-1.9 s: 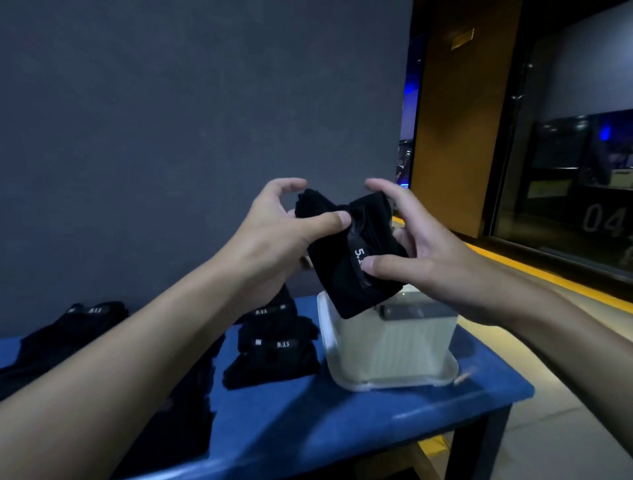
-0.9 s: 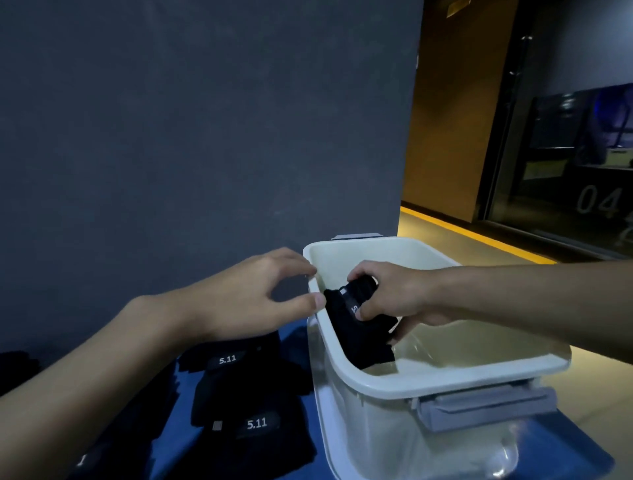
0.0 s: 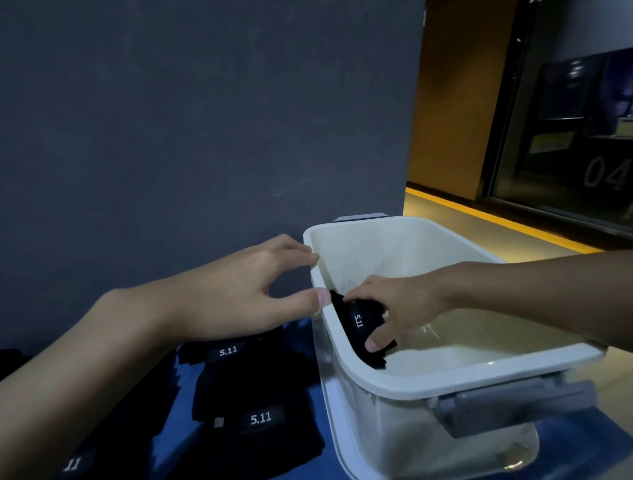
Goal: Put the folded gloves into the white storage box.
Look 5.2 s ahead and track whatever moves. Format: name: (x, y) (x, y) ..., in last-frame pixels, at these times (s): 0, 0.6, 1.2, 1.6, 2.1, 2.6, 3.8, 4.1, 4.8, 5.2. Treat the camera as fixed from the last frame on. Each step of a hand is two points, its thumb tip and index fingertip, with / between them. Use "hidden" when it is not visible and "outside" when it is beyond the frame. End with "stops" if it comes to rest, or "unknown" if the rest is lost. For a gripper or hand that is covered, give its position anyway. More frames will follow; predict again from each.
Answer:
folded black 5.11 gloves: (252, 437) (252, 437) (252, 437) (247, 436) (251, 458) (252, 469) (166, 384) (252, 329) (413, 258) (406, 298)
left hand: (331, 294)/(337, 262) (296, 290)/(305, 256) (207, 433)/(218, 391) (222, 430)/(222, 396) (220, 468)/(201, 435) (230, 475)/(230, 398) (103, 326)/(40, 210) (223, 224)/(160, 141) (355, 234)/(341, 206) (338, 258)/(333, 246)
right hand: (365, 349)/(341, 303) (345, 277)/(335, 252) outside/(196, 467) (245, 444)/(246, 384) (241, 455)/(253, 396) (241, 477)/(248, 395) (185, 366)/(203, 275) (288, 289)/(297, 198) (422, 241)/(406, 217) (417, 276)/(398, 269)

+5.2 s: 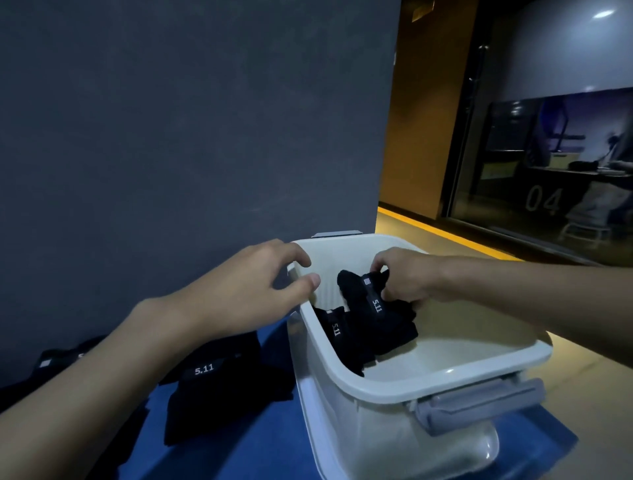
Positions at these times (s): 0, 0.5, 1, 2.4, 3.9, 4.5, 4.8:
folded black 5.11 gloves: (379, 312) (379, 333) (382, 336) hidden (368, 306) stops
folded black 5.11 gloves: hidden hidden hidden hidden hidden (376, 243) (393, 263)
left hand: (319, 274)/(312, 262) (318, 274)/(315, 267) (309, 272)/(312, 258) outside outside/(50, 440) (334, 193)/(301, 128) (361, 226)/(345, 181)
right hand: (389, 291)/(371, 284) (377, 316)/(365, 289) (378, 329)/(363, 296) outside outside (380, 207)/(359, 174) (390, 243)/(372, 218)

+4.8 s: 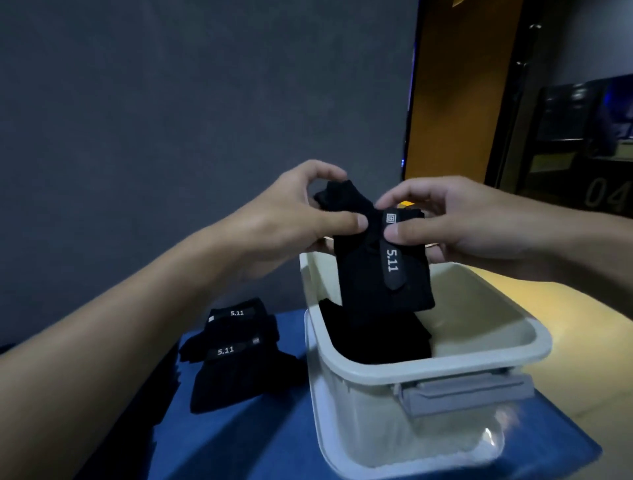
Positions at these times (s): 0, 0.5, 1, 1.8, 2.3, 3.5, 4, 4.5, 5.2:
folded black 5.11 gloves: (381, 257) (368, 335) (365, 356) (365, 358) (367, 354) hidden hidden hidden hidden
folded black 5.11 gloves: (91, 453) (91, 453) (91, 453) (91, 453) (91, 453) (91, 453) outside outside outside
left hand: (360, 224)/(349, 181) (330, 288)/(333, 257) (329, 296)/(336, 265) (318, 306)/(332, 265) (324, 304)/(331, 267) outside/(20, 426) outside/(13, 442) outside outside/(51, 435)
right hand: (385, 239)/(372, 216) (370, 325)/(354, 304) (357, 358)/(340, 335) (359, 379)/(336, 342) (358, 346)/(346, 329) (70, 446)/(105, 433) outside outside outside/(104, 456)

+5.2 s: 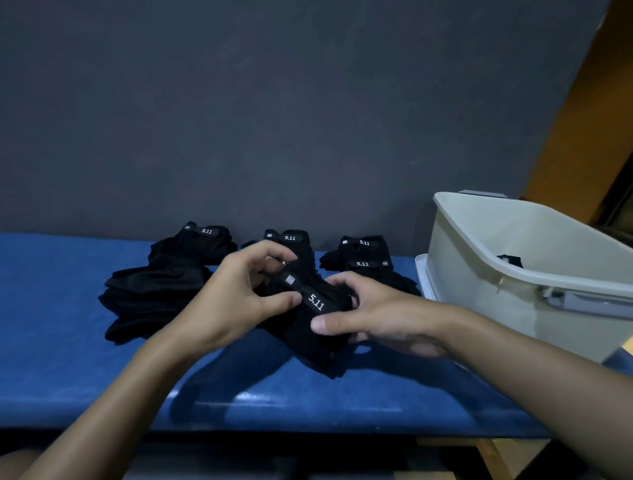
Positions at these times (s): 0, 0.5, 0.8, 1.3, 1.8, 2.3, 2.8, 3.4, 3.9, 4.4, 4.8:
folded black 5.11 gloves: (311, 319) (388, 216) (476, 152) (576, 183) (550, 256) (535, 289) (534, 287) (533, 290) (515, 262) stops
folded black 5.11 gloves: (384, 275) (384, 275) (384, 275) (384, 275) (384, 275) (384, 275) (384, 275) (384, 275) (384, 275) (384, 275) (357, 277)
left hand: (297, 301)/(296, 266) (389, 182)/(376, 143) (461, 106)/(411, 95) (583, 129)/(551, 106) (501, 205)/(497, 202) (485, 205)/(480, 215) (484, 206)/(479, 218) (482, 211)/(482, 219) (481, 204)/(480, 205) (335, 231)/(343, 227) (343, 276)/(350, 267)
right hand: (307, 331)/(311, 293) (404, 219)/(390, 212) (498, 163)/(481, 154) (615, 156)/(579, 138) (562, 243)/(543, 220) (545, 297)/(530, 277) (553, 312)/(493, 264) (542, 307)/(491, 270) (540, 277)/(501, 240) (387, 204)/(383, 199) (362, 273)/(376, 254)

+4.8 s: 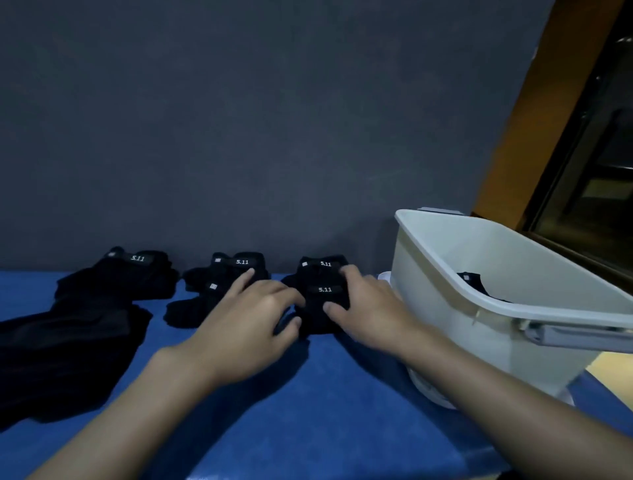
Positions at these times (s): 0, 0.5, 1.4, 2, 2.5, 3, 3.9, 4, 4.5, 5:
folded black 5.11 gloves: (318, 307) (319, 324) (320, 346) (304, 250) (470, 186) (468, 232) (445, 277) (447, 277) (447, 282) (447, 284)
left hand: (303, 311)/(310, 299) (305, 326)/(317, 302) (337, 326)/(317, 283) (295, 222)/(300, 202) (467, 155)/(440, 150) (448, 207)/(447, 214) (442, 227)/(435, 221) (443, 228)/(436, 222) (448, 232)/(435, 225) (446, 235)/(433, 226)
right hand: (324, 303)/(338, 280) (323, 313)/(337, 313) (329, 341)/(332, 290) (344, 263)/(371, 182) (469, 188)/(508, 119) (472, 236)/(472, 191) (430, 257)/(425, 237) (432, 270)/(422, 251) (439, 292)/(422, 255) (436, 293)/(421, 255)

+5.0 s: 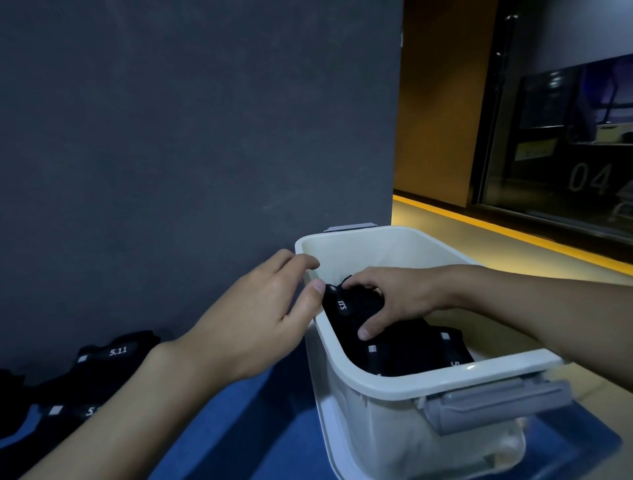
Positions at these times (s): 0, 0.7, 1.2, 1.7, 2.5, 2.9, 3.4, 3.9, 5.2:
folded black 5.11 gloves: (368, 315) (352, 316) stops
folded black 5.11 gloves: (61, 424) (61, 424) (77, 443) (94, 464) (119, 472) (112, 422) (264, 248) (394, 248) (397, 294)
left hand: (322, 280)/(325, 259) (150, 303)/(166, 299) (36, 456)/(59, 421) (42, 470)/(58, 421) (93, 470)/(80, 411) (71, 405)/(72, 323) (212, 218)/(184, 171) (369, 208)/(336, 165) (324, 266)/(331, 262)
right hand: (355, 332)/(339, 283) (266, 270)/(268, 254) (92, 434)/(119, 390) (90, 442)/(114, 429) (122, 468)/(141, 430) (71, 451)/(132, 355) (258, 241)/(264, 191) (395, 233)/(395, 208) (389, 279)/(390, 267)

